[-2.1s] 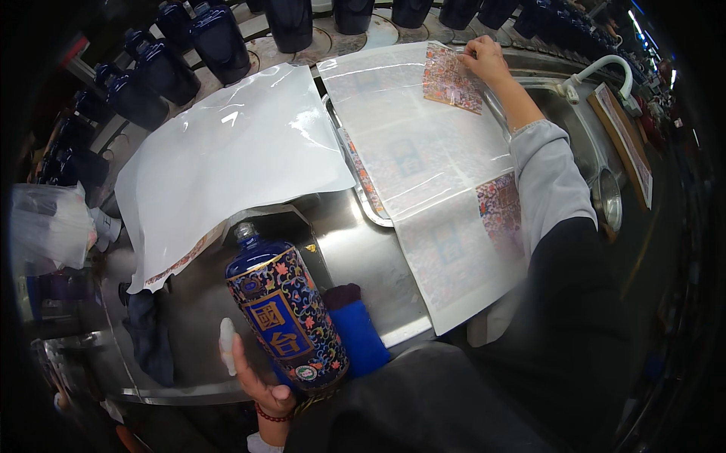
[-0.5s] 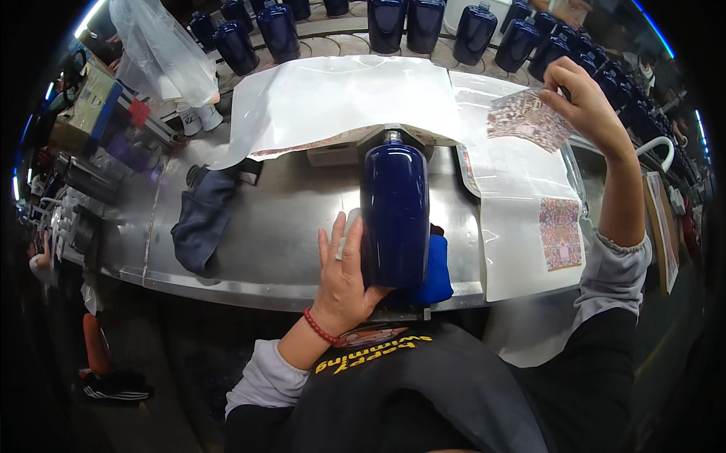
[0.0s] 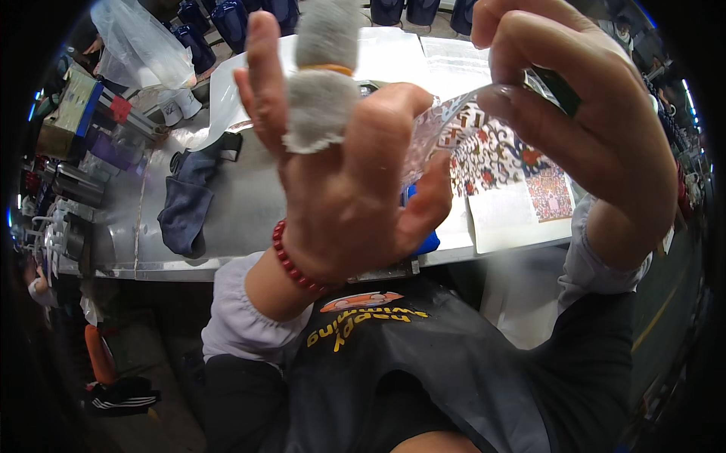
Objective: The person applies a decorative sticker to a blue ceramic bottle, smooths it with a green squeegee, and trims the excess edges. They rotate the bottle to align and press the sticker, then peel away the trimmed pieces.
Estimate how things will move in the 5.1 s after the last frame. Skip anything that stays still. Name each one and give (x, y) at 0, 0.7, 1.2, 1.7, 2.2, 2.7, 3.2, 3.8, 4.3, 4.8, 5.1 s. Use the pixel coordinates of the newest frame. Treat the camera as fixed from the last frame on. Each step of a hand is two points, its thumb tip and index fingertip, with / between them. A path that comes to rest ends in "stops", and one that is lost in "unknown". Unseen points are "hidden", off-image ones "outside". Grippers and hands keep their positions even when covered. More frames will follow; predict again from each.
blue ceramic bottle: (373, 169) (373, 168) (373, 168) (380, 164) (377, 161) (366, 165) (322, 149) (322, 149) (322, 149) (322, 149) (321, 140)
floral patterned sticker: (482, 147) (386, 179) (377, 173) (387, 168) (385, 164) (376, 174) (344, 146) (266, 92) (332, 143) (333, 142) (333, 137)
green squeegee: (556, 91) hidden hidden hidden hidden hidden (394, 92) (325, 16) hidden hidden hidden
left hand: (425, 148)/(396, 81) (344, 134)/(341, 145) (337, 132)/(330, 120) (387, 185)/(351, 128) (393, 208)/(346, 134) (367, 234)/(316, 157) (333, 118)/(343, 87) (246, 83)/(244, 88) (310, 103)/(307, 114) (288, 112)/(289, 109) (315, 155)/(296, 116)
right hand: (475, 110)/(504, 92) (397, 122)/(406, 124) (404, 122)/(411, 131) (413, 121)/(421, 129) (412, 120)/(420, 126) (405, 130)/(409, 131) (366, 111)/(382, 106) (310, 47)/(338, 42) (355, 85)/(369, 93) (366, 92)/(381, 99) (369, 96)/(386, 101)

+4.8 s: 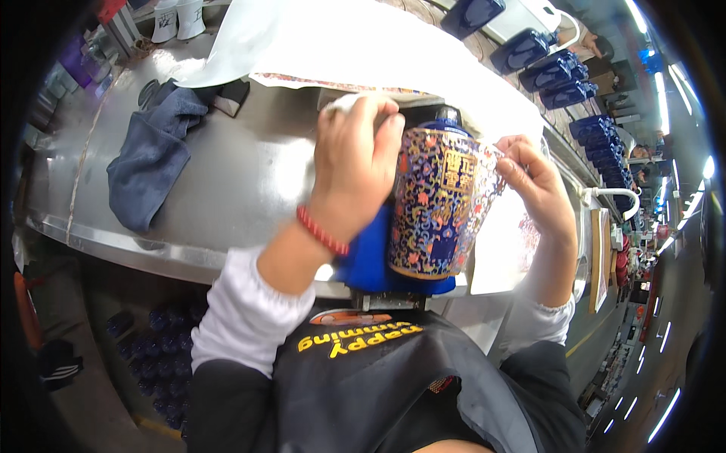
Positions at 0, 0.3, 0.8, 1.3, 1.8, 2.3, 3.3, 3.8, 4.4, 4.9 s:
blue ceramic bottle: (433, 198) (435, 197) (432, 188) (432, 187) (429, 187) (431, 190) (410, 190) stops
floral patterned sticker: (442, 202) (448, 200) (447, 192) (448, 192) (447, 191) (447, 195) (421, 199) stops
green squeegee: hidden hidden hidden hidden hidden hidden (445, 247) (454, 237) (456, 236) (445, 245)
left hand: (403, 127)/(396, 115) (444, 239)/(420, 149) (446, 223)/(408, 134) (447, 220)/(407, 124) (452, 224)/(405, 123) (451, 226)/(405, 125) (414, 264)/(427, 149) (399, 279)/(383, 149) (405, 278)/(374, 173) (416, 264)/(371, 168)
right hand: (498, 164)/(500, 174) (497, 170)/(504, 180) (496, 167)/(500, 176) (494, 165)/(499, 173) (492, 163)/(496, 172) (486, 164)/(490, 170) (420, 268)/(447, 183) (426, 260)/(464, 178) (427, 251)/(449, 189) (409, 262)/(432, 194)

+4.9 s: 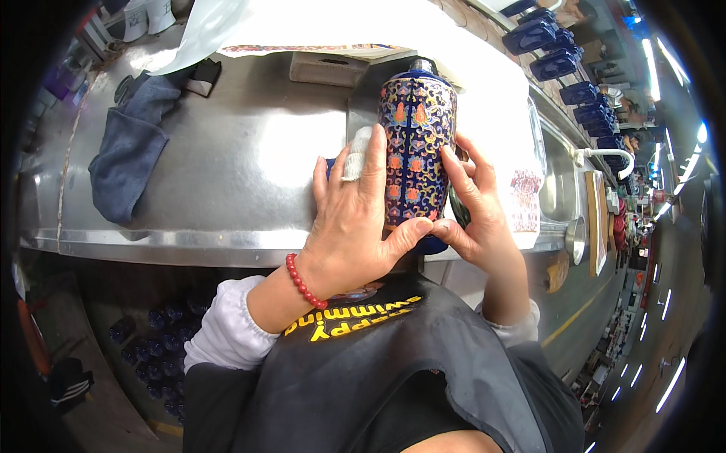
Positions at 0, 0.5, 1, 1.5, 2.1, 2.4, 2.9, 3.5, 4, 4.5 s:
green squeegee: (458, 204) (469, 178) (470, 155) (468, 149) (464, 149) (465, 152) (466, 157) (466, 163) stops
left hand: (429, 229)/(369, 129) (423, 224)/(379, 129) (434, 228)/(425, 136) (432, 230)/(419, 137) (421, 162)/(392, 86) (432, 164)/(400, 84) (438, 172)/(396, 84) (430, 175)/(402, 90) stops
right hand: (421, 228)/(437, 150) (439, 194)/(451, 128) (438, 165)/(444, 101) (437, 163)/(441, 95) (436, 160)/(434, 95) (435, 161)/(435, 95) (433, 161)/(435, 96) (437, 176)/(444, 111) (435, 184)/(445, 113) (436, 187)/(450, 112)

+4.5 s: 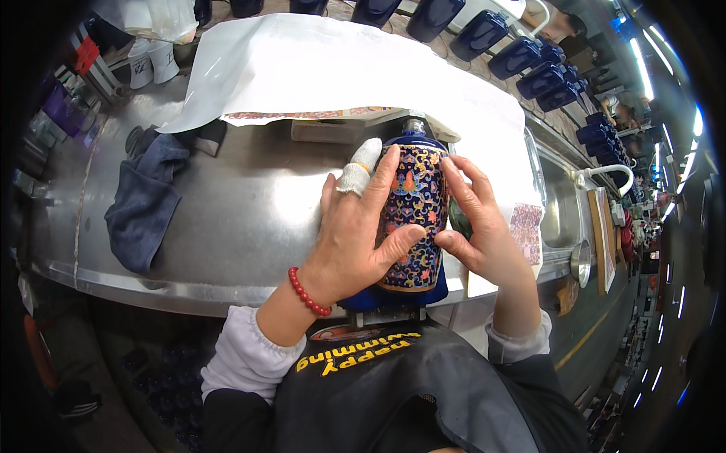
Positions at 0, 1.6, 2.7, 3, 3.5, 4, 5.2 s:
green squeegee: (458, 215) (455, 252) (454, 256) (454, 258) (455, 259) (454, 260) (464, 236)
left hand: (422, 233)/(390, 147) (418, 288)/(410, 188) (414, 274)/(401, 182) (414, 263)/(401, 179) (395, 235)/(386, 175) (388, 265)/(372, 206) (404, 297)/(381, 203)
right hand: (430, 241)/(440, 166) (426, 283)/(442, 192) (424, 289)/(445, 192) (427, 288)/(445, 192) (427, 292)/(445, 193) (430, 282)/(447, 191) (438, 264)/(457, 178)

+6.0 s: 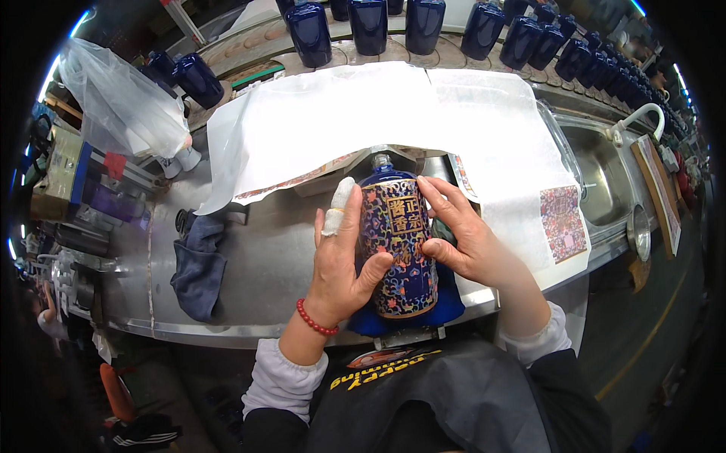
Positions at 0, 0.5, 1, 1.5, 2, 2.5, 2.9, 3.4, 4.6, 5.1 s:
floral patterned sticker: (400, 248) (398, 243) (395, 242) (396, 239) (393, 237) (396, 232) stops
green squeegee: (440, 231) (469, 248) (465, 294) (478, 290) (458, 291) (466, 291) (456, 284) (455, 277) (455, 276) (463, 280)
left hand: (396, 259)/(352, 188) (419, 321)/(379, 230) (393, 285)/(365, 213) (420, 310)/(416, 286) (421, 302)/(415, 283) (412, 287)/(405, 282) (410, 279)/(402, 277) (404, 276)/(400, 270) (398, 289)/(399, 272) (412, 298)/(413, 273)
right hand: (420, 250)/(420, 181) (450, 261)/(446, 206) (453, 315)/(435, 285) (480, 274)/(466, 242) (445, 269)/(438, 265) (452, 275)/(444, 266) (443, 273)/(434, 261) (440, 272)/(432, 256) (440, 275)/(431, 261) (451, 273)/(438, 260)

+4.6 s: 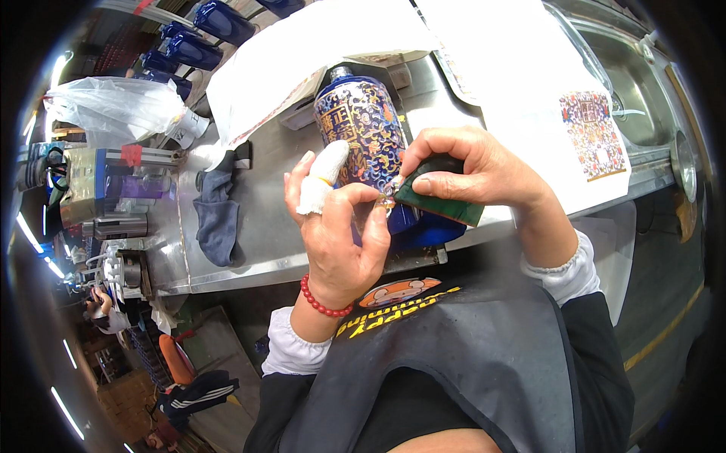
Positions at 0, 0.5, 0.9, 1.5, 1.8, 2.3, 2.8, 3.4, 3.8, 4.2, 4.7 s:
green squeegee: (439, 193) (451, 197) (439, 204) (456, 207) (440, 208) (470, 217) (480, 189) hidden hidden hidden hidden
left hand: (375, 211)/(370, 191) (395, 221)/(387, 191) (391, 218)/(382, 203) (396, 238)/(387, 204) (393, 235)/(390, 198) (422, 245)/(427, 206) (398, 220)/(354, 165) (398, 243)/(391, 202) (408, 252)/(383, 195) (395, 247)/(389, 210) (399, 263)/(400, 227)
right hand: (417, 191)/(408, 176) (431, 188)/(417, 175) (420, 194)/(407, 181) (440, 195)/(432, 178) (421, 195)/(413, 177) (458, 200)/(447, 187) (473, 177)/(457, 154) (435, 224)/(414, 184) (436, 223)/(412, 183) unknown

